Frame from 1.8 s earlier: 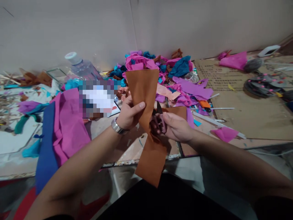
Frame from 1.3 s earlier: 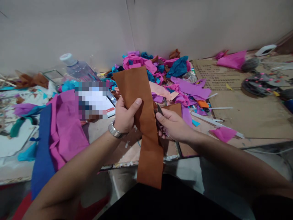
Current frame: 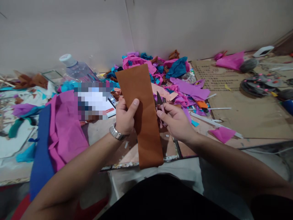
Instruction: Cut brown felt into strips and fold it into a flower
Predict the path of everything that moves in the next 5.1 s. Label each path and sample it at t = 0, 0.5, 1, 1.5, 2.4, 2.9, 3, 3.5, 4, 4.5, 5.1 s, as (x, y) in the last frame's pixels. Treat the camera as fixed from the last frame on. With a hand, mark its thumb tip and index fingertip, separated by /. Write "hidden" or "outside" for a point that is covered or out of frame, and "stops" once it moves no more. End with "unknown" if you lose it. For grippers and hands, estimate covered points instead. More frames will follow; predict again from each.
long straight brown felt strip: hidden hidden hidden hidden (170, 102) (171, 100) (171, 100) (171, 106) (174, 109) (173, 108) (172, 108)
left hand: (136, 101)/(137, 96) (139, 102)/(136, 100) (141, 103)/(136, 100) (148, 106)/(133, 90) (140, 101)/(133, 92) (138, 102)/(133, 100) (138, 103)/(132, 103) (135, 101)/(131, 97) (138, 102)/(131, 94) (142, 103)/(131, 92) (141, 103)/(131, 93)
right hand: (156, 111)/(154, 112) (155, 111)/(155, 111) (157, 108)/(157, 112) (166, 100)/(158, 107) (154, 116)/(153, 110) (156, 112)/(155, 108) (156, 112)/(155, 108) (157, 109)/(149, 109) (158, 106)/(151, 111) (157, 108)/(151, 113) (156, 109)/(151, 114)

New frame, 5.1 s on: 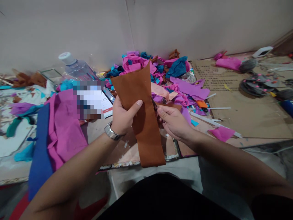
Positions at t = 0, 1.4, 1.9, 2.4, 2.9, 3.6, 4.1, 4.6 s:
brown felt strip with a pointed end: (146, 120) (148, 120) (149, 121) (149, 121) (149, 121) (151, 123) stops
small pink-handled scissors: (156, 108) (157, 105) (157, 104) (157, 104) (157, 104) (160, 100) stops
left hand: (141, 103)/(131, 92) (142, 105)/(135, 94) (145, 105)/(139, 97) (145, 105)/(140, 98) (146, 106)/(140, 98) (150, 108)/(143, 102) (151, 109)/(144, 102) (152, 110)/(145, 103)
right hand: (156, 108)/(151, 113) (157, 107)/(150, 108) (157, 106)/(150, 108) (157, 105)/(151, 108) (158, 105)/(152, 108) (161, 103)/(154, 106) stops

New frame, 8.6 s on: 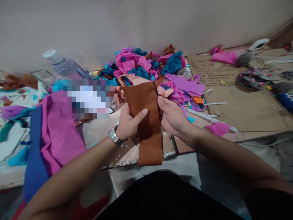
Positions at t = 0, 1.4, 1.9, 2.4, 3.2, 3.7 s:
brown felt strip with a pointed end: (148, 123) (129, 121) (101, 12) (114, 77) (126, 79) (126, 79)
long straight brown felt strip: hidden hidden (153, 105) (151, 106) (126, 96) (133, 113)
small pink-handled scissors: (157, 94) (156, 98) (180, 29) (153, 66) (155, 83) hidden
left hand: (148, 110)/(142, 102) (119, 90)/(128, 93) (148, 111)/(139, 96) (142, 111)/(140, 98) (98, 77)/(98, 79) (124, 84)/(120, 82)
right hand: (158, 97)/(151, 98) (139, 109)/(148, 108) (169, 11)/(164, 35) (145, 58)/(148, 68) (151, 88)/(152, 85) (133, 99)/(127, 56)

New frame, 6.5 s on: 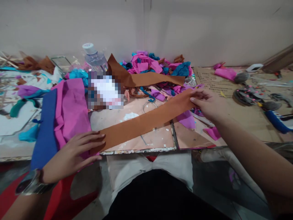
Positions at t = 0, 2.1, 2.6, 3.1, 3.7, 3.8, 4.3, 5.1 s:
long straight brown felt strip: (146, 123) (219, 133) (145, 121) (102, 126) (101, 124) (103, 126) (103, 126) (103, 123)
left hand: (98, 156)/(106, 143) (158, 215)/(167, 180) unknown

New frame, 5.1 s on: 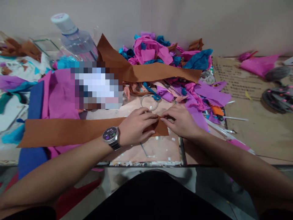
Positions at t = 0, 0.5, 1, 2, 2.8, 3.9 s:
right hand: (162, 119)/(162, 119) (160, 122)/(159, 120) (163, 121)/(160, 122) (162, 120)/(161, 120) (162, 125)/(160, 124) (161, 125)/(159, 125)

